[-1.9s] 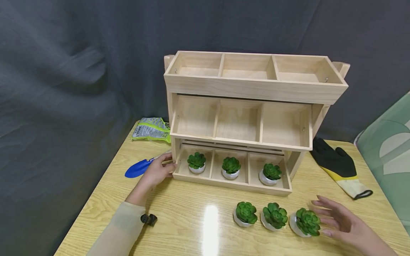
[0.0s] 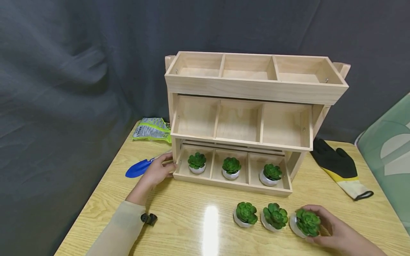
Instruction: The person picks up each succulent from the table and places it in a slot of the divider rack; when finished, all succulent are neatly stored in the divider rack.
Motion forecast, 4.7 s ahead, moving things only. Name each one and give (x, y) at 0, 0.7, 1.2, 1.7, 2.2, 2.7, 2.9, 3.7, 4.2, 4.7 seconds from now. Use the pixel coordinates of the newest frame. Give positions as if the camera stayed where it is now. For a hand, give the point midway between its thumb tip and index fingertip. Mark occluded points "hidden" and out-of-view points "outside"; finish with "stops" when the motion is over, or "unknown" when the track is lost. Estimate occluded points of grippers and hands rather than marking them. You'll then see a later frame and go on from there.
green succulent in white pot: (306, 223) (304, 223) (305, 223) (309, 215) (299, 203) (281, 189) (273, 181) (235, 145) (214, 125) (197, 114)
right hand: (309, 222) (307, 222) (308, 222) (312, 214) (301, 203) (284, 190) (276, 182) (239, 147) (218, 127) (201, 115)

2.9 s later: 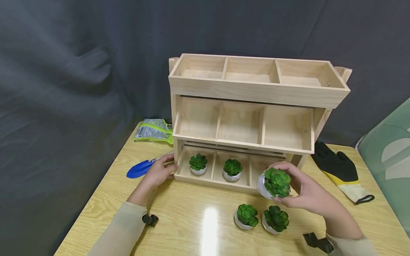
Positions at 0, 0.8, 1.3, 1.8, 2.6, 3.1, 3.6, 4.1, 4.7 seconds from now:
green succulent in white pot: (275, 183) (237, 146) (216, 127) (199, 115) (190, 117) (189, 119) (186, 124) stops
right hand: (278, 184) (241, 148) (220, 128) (204, 116) (194, 119) (192, 121) (195, 123) (201, 119) (213, 126)

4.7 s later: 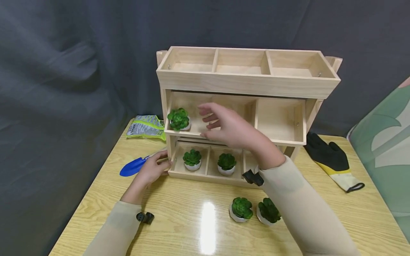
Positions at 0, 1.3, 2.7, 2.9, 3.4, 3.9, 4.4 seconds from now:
right hand: (204, 121) (248, 153) (282, 205) (279, 207) (273, 211) stops

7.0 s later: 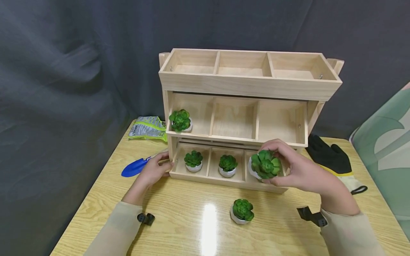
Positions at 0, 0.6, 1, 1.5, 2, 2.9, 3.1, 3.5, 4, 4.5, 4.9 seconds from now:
green succulent in white pot: (265, 166) (258, 139) (250, 126) (238, 117) (230, 116) (226, 119) (224, 121) (224, 122) stops
right hand: (268, 167) (261, 142) (254, 128) (243, 119) (235, 117) (230, 121) (230, 122) (231, 122) (234, 124) (239, 123) (245, 125)

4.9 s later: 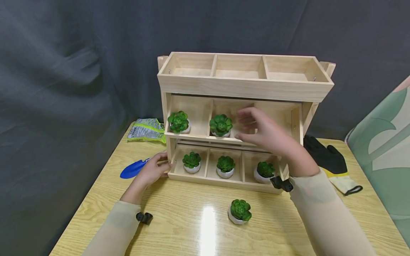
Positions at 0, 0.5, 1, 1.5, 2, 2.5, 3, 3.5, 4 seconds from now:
right hand: (242, 126) (248, 134) (255, 152) (255, 173) (255, 186) (253, 196) (250, 204) (247, 208) (245, 210)

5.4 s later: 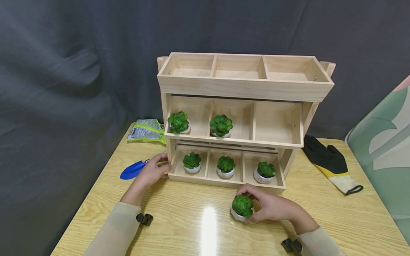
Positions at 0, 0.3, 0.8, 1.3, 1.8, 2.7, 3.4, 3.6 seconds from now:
green succulent in white pot: (242, 208) (241, 208) (244, 206) (247, 200) (253, 190) (267, 167) (280, 131) (279, 126)
right hand: (246, 209) (246, 208) (248, 207) (251, 200) (257, 191) (272, 168) (283, 133) (283, 127)

